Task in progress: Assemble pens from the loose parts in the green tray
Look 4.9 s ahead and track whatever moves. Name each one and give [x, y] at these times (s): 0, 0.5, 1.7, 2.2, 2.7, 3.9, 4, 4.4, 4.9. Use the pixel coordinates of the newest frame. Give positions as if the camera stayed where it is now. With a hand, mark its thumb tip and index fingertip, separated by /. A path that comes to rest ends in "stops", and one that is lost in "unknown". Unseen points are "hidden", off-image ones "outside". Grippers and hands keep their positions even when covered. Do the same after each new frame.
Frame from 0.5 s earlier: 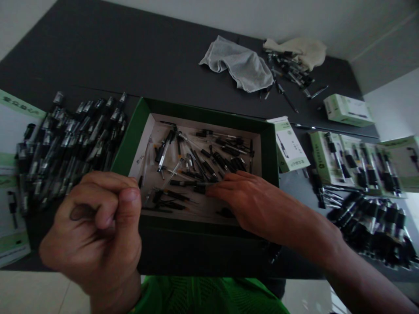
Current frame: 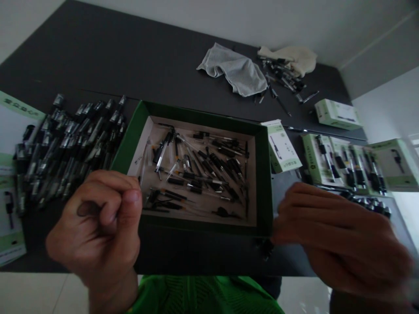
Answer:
clear pen barrel with black grip: [88, 208] outside hidden hidden hidden outside outside hidden outside
clear pen barrel with black grip: hidden [334, 279] [272, 222] [278, 223] hidden hidden hidden hidden hidden
clear pen barrel with black grip: hidden [348, 298] [294, 237] [291, 219] stops
left hand: [149, 190]/[112, 231] outside [274, 235]/[267, 221] [277, 232]/[281, 232] unknown
right hand: [286, 221]/[273, 246] outside [293, 212]/[296, 213] [359, 241]/[344, 241] outside [336, 285]/[321, 280] [349, 285]/[328, 278] outside/[375, 271] [395, 220]/[372, 211]

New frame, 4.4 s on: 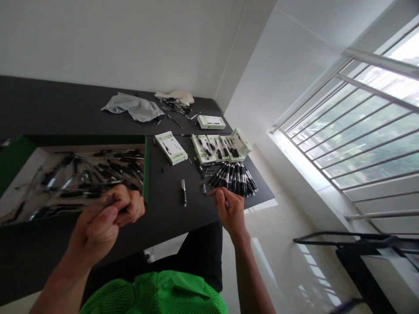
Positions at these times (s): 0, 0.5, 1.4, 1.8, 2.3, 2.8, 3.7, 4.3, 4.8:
clear pen barrel with black grip: [105, 204] [86, 221] [108, 201] [112, 191] [122, 187] [122, 189] [66, 197] [55, 209] outside
clear pen barrel with black grip: hidden hidden hidden [120, 192] [132, 183] [130, 186] [78, 194] [66, 206] outside
left hand: [125, 201]/[114, 216] [100, 217]/[96, 231] [106, 191]/[118, 201] [113, 163]/[123, 175] [118, 166]/[131, 176] [116, 171]/[129, 179] [56, 181]/[73, 191] [40, 192]/[57, 204] outside/[6, 272]
right hand: [218, 190]/[207, 195] [217, 166]/[214, 167] [179, 210]/[175, 216] [181, 212]/[178, 221] [182, 211]/[180, 222] [181, 214]/[180, 224] [218, 160]/[212, 159] [228, 136]/[224, 136] [114, 179]/[108, 184]

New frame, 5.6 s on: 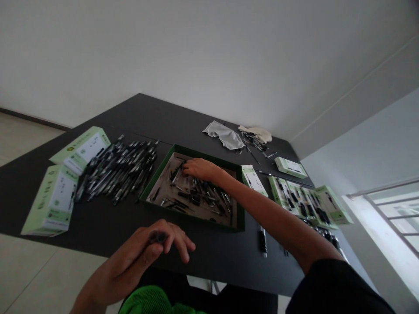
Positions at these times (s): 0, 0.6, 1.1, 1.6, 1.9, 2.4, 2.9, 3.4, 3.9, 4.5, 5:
clear pen barrel with black grip: [155, 237] [153, 223] [152, 204] [151, 189] [151, 181] [143, 180] [161, 176] [187, 191] [169, 189] [141, 186] [136, 176]
clear pen barrel with black grip: [161, 236] [159, 223] hidden hidden hidden hidden hidden hidden hidden [149, 183] [143, 174]
thin pen refill: hidden [183, 190] [190, 166] [181, 180] [148, 166] [140, 168] [159, 164] hidden hidden hidden hidden
thin pen refill: hidden hidden hidden hidden hidden hidden [220, 166] [228, 167] [200, 171] hidden hidden
left hand: [158, 245]/[162, 258] [159, 229]/[164, 241] [178, 192]/[181, 198] [188, 192]/[186, 207] [158, 187]/[163, 191] [149, 187]/[155, 191] [167, 183]/[172, 189] [194, 193]/[197, 195] [196, 199]/[200, 206] [156, 191]/[161, 194] [151, 184]/[158, 188]
right hand: [186, 175]/[183, 176] [191, 184]/[187, 182] [199, 159]/[194, 160] [190, 183]/[184, 186] [198, 158]/[190, 161] [181, 183]/[181, 181] [224, 162]/[218, 166] [209, 177]/[207, 181] [194, 188]/[188, 173] [214, 187]/[206, 188] [203, 164]/[197, 166]

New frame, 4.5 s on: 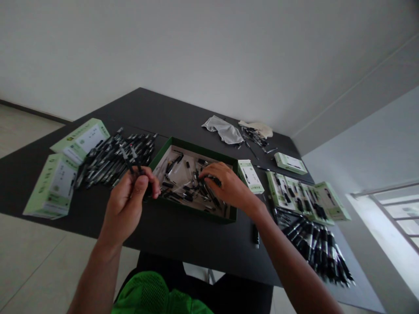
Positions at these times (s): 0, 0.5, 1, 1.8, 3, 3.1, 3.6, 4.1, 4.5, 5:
clear pen barrel with black grip: [132, 171] [129, 162] [167, 158] [201, 183] [225, 200] [227, 201] [231, 205] [243, 215] [247, 233] [244, 237]
clear pen barrel with black grip: [140, 169] [135, 161] [172, 158] [207, 181] [231, 204] [233, 205] [236, 208] [248, 218] [255, 234] [253, 238]
clear pen with black grip: hidden hidden hidden hidden hidden hidden [272, 201] [301, 201] [335, 227] [319, 231]
left hand: [146, 176]/[152, 181] [143, 171]/[150, 175] [179, 169]/[183, 173] [213, 195]/[213, 201] [233, 217]/[231, 223] [235, 217]/[233, 223] [240, 220]/[238, 229] [251, 230]/[244, 233] [261, 243]/[256, 244] [261, 245]/[255, 248]
right hand: [207, 177]/[199, 178] [198, 156]/[192, 158] [217, 191]/[214, 192] [222, 199]/[220, 193] [343, 224]/[332, 216] [339, 224]/[328, 216] [277, 208]/[274, 205] [303, 208]/[298, 201] [345, 223]/[334, 219] [328, 226]/[319, 225]

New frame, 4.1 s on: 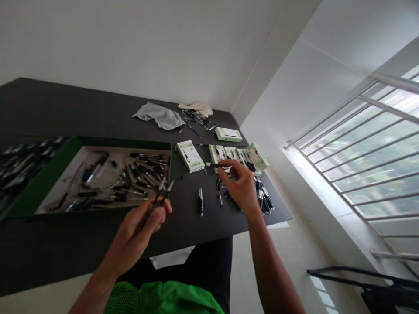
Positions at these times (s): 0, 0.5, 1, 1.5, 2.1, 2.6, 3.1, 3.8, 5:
clear pen barrel with black grip: [157, 196] [162, 211] [157, 216] [63, 205] [82, 182] [70, 175] [57, 169] [17, 151] [32, 167]
clear pen barrel with black grip: [164, 197] [171, 209] [167, 213] [77, 201] [94, 181] [82, 174] [70, 168] [33, 150] [47, 162]
clear pen with black grip: [217, 165] [206, 177] [194, 185] [211, 172] [204, 187] stops
small green and white pen box: [190, 156] [190, 156] [190, 156] [190, 156] [190, 156] [186, 151] [200, 150] [162, 151] [162, 151]
left hand: [161, 208]/[165, 212] [171, 215]/[178, 217] [167, 217]/[174, 222] [80, 212]/[98, 213] [99, 189]/[105, 193] unknown
right hand: [218, 170]/[216, 166] [208, 171]/[206, 171] [195, 179]/[195, 180] [207, 174]/[208, 169] [196, 166]/[195, 167] [185, 160]/[189, 149] [196, 157]/[203, 145] [132, 202]/[122, 215] unknown

